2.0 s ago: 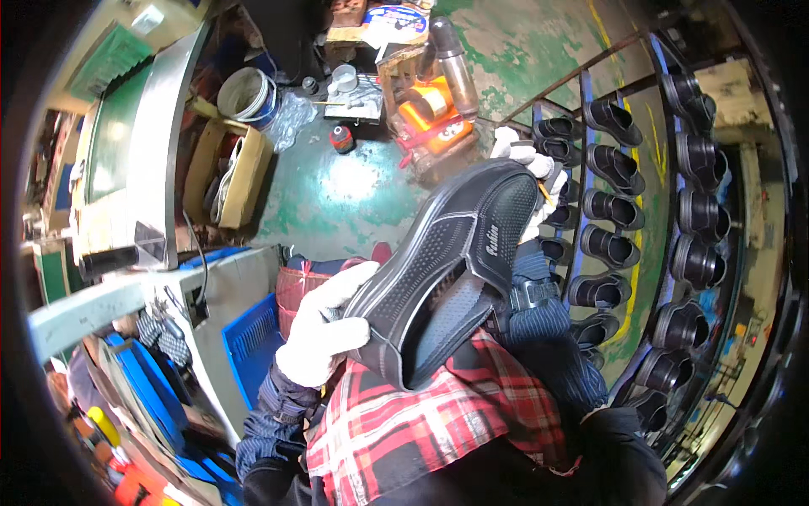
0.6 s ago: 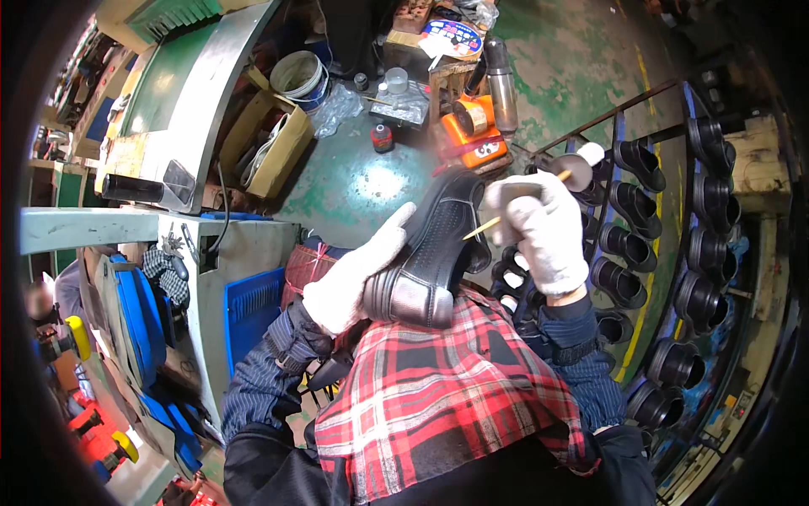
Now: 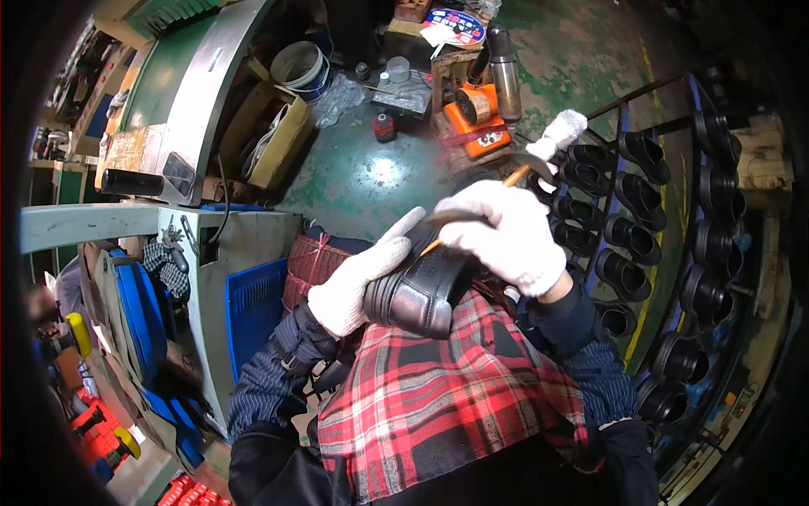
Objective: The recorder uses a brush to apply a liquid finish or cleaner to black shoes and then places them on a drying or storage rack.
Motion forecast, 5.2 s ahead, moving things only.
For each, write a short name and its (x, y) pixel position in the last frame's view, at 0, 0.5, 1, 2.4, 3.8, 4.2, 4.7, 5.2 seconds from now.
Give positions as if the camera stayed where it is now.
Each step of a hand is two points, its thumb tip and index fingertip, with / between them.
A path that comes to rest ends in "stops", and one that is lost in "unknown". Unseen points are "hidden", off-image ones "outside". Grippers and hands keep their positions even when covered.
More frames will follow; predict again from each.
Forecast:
black slip-on shoe: (423, 276) (430, 249) (423, 181) (474, 153) (545, 381) (533, 387) (554, 471) hidden
wooden brush with white cloth-wrapped end: (516, 177) (557, 165) (546, 243) (635, 261) (579, 411) (568, 426) outside outside
small dark gray pad: (458, 218) (492, 182) (419, 231) (605, 253) (542, 404) (512, 476) outside (462, 502)
left hand: (399, 242)/(419, 219) (399, 232)/(412, 205) (379, 172)/(418, 168) (412, 187)/(487, 219) (528, 432)/(548, 402) (534, 391)/(532, 407) (560, 472)/(544, 467) unknown
right hand: (450, 236)/(439, 211) (476, 195)/(476, 175) (428, 244)/(420, 208) (606, 248)/(606, 233) (547, 406)/(544, 411) (537, 420)/(535, 425) outside (466, 501)/(450, 501)

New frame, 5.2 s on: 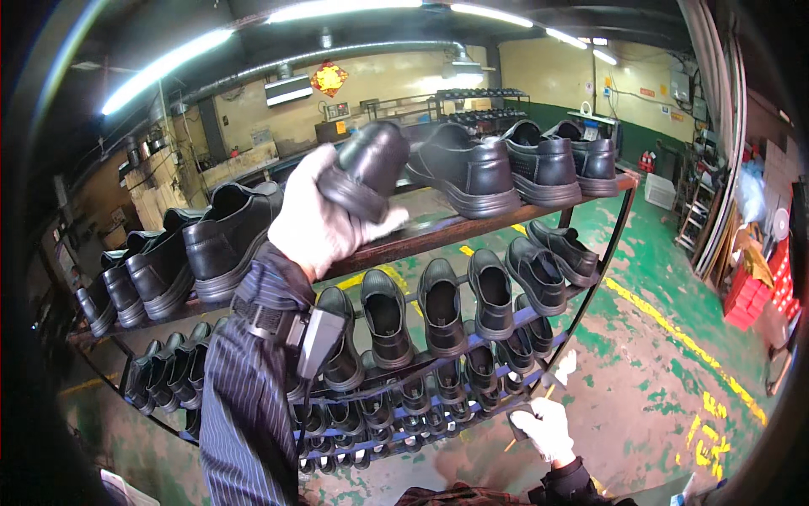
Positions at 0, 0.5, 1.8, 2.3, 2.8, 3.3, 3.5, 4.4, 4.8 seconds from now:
black slip-on shoe: (367, 171) (383, 197) hidden hidden hidden hidden hidden hidden hidden
black slip-on shoe: (230, 240) (230, 240) outside outside outside outside outside outside outside
wooden brush with white cloth-wrapped end: (546, 397) (556, 398) (291, 487) outside outside outside outside outside outside
small dark gray pad: (520, 417) (534, 419) hidden hidden outside outside outside outside outside
left hand: (329, 142)/(366, 148) (323, 210)/(322, 185) outside outside outside outside outside unknown
right hand: (513, 419)/(529, 424) (526, 417)/(534, 422) (291, 462)/(282, 475) (285, 496)/outside outside outside outside outside outside

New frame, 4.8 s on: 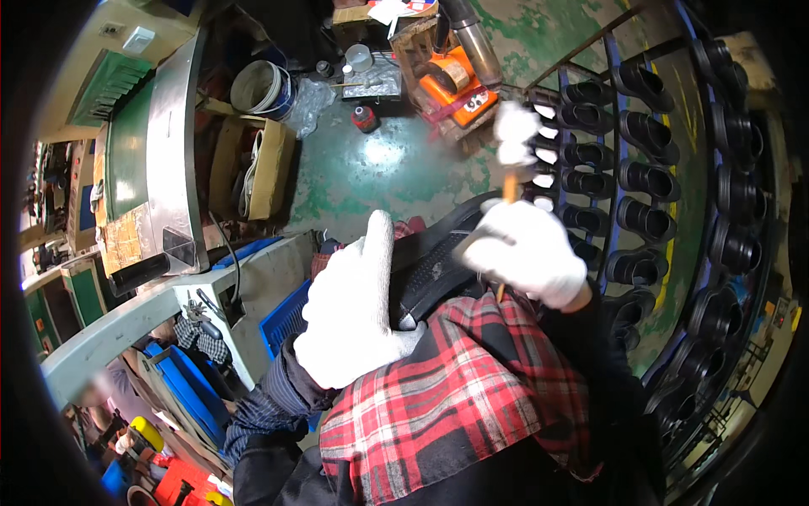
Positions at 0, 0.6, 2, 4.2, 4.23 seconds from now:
black slip-on shoe: (436, 263) (436, 283) (423, 277) (476, 211) (476, 210)
wooden brush with white cloth-wrapped end: (509, 190) (476, 219) (464, 198) (546, 109) (551, 105)
small dark gray pad: (468, 245) (464, 278) (441, 260) (506, 138) (513, 131)
left hand: (409, 318)/(377, 213) (417, 325)/(377, 232) (413, 320)/(373, 227) (462, 275)/(405, 190) (462, 275)/(401, 193)
right hand: (473, 253)/(479, 240) (449, 291)/(471, 279) (433, 269)/(457, 262) (500, 150)/(494, 135) (506, 139)/(500, 126)

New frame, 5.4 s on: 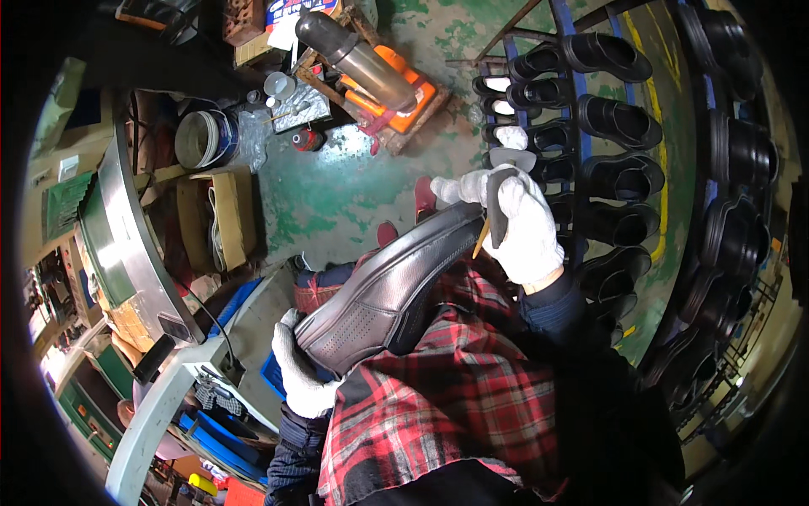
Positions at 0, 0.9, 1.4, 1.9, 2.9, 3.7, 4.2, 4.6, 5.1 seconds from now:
black slip-on shoe: (386, 291) (432, 201) (421, 160) (436, 173) (408, 248) (443, 380) hidden (702, 491) (701, 491)
wooden brush with white cloth-wrapped end: (497, 202) (497, 140) (467, 100) (469, 104) (479, 160) (582, 420) (562, 493) (540, 475) (556, 448)
small dark gray pad: (498, 205) (497, 143) (462, 101) (469, 107) (487, 167) (526, 385) (526, 503) (522, 472) (531, 449)
left hand: (279, 331)/(297, 308) (393, 246)/(356, 196) (397, 189)/(365, 164) (376, 178)/(403, 187) (333, 292)/(339, 260) (381, 421)/(408, 409) unknown
right hand: (507, 179)/(471, 188) (502, 126)/(490, 127) (463, 87)/(457, 90) (463, 93)/(457, 96) (497, 150)/(473, 157) (515, 444)/(526, 432) (516, 505)/(531, 502) (510, 476)/(519, 471) (528, 457)/(534, 439)

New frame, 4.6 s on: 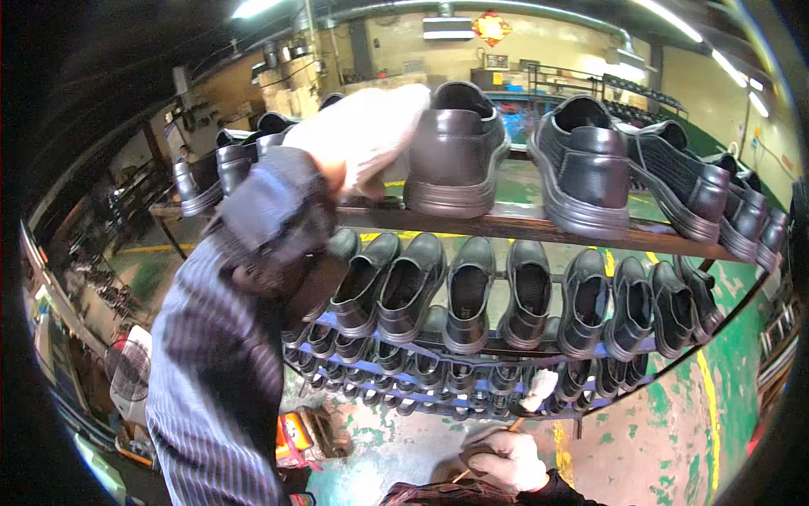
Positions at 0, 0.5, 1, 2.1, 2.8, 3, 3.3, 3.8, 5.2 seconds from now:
black slip-on shoe: (324, 143) (313, 134) (398, 461) (347, 474) (316, 441) (323, 444) (327, 445) (329, 436) outside
wooden brush with white cloth-wrapped end: (516, 425) (487, 406) hidden (316, 415) (283, 396) (289, 400) (290, 400) (291, 399) (270, 453)
small dark gray pad: (480, 452) (454, 440) hidden (323, 421) (289, 403) (296, 408) (291, 408) (294, 393) hidden
left hand: (423, 117)/(411, 108) (278, 206)/(261, 160) (330, 493)/(325, 483) outside (308, 459)/(301, 470) (300, 464)/(311, 465) (305, 472)/(319, 459) (298, 464)/(315, 458) outside
right hand: (475, 466)/(470, 457) (447, 446)/(444, 435) (334, 393)/(320, 411) (315, 416)/(316, 423) (281, 400)/(283, 406) (288, 405)/(290, 409) (285, 407)/(288, 410) (287, 387)/(290, 399) (283, 458)/(292, 462)

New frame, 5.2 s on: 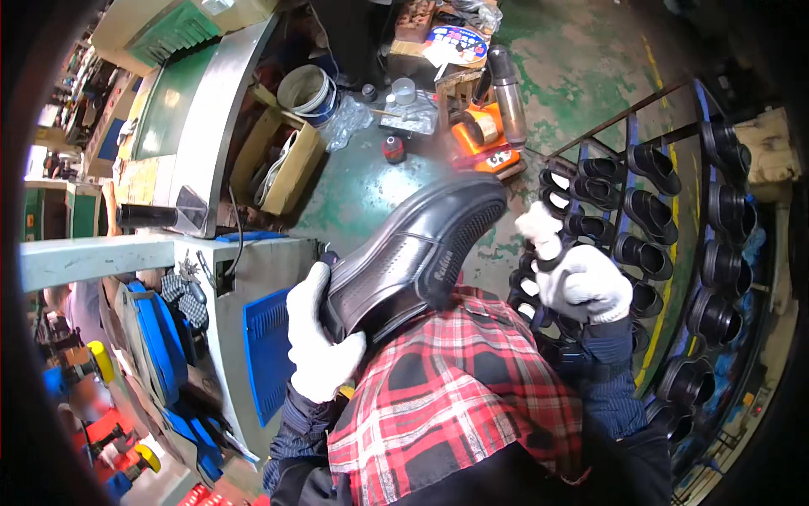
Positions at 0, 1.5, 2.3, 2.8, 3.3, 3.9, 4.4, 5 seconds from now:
black slip-on shoe: (411, 259) (435, 308) (421, 311) (406, 282) (413, 278) (422, 290) (441, 295) (387, 216)
wooden brush with white cloth-wrapped end: (550, 253) (422, 304) (457, 243) (513, 225) (405, 270) (507, 216) (519, 239) (435, 170)
small dark gray pad: hidden hidden hidden (490, 250) (493, 236) (496, 221) (502, 238) (414, 170)
left hand: (356, 334)/(320, 270) (409, 371)/(381, 308) (403, 369)/(371, 304) (327, 335)/(358, 314) (340, 328)/(358, 334) (346, 360)/(364, 298) (386, 339)/(396, 292) (320, 268)/(343, 232)
right hand: (553, 294)/(536, 288) (430, 344)/(449, 333) (446, 289)/(465, 287) (485, 237)/(478, 233) (400, 305)/(408, 298) (496, 204)/(477, 201) (503, 233)/(486, 230) (420, 162)/(417, 171)

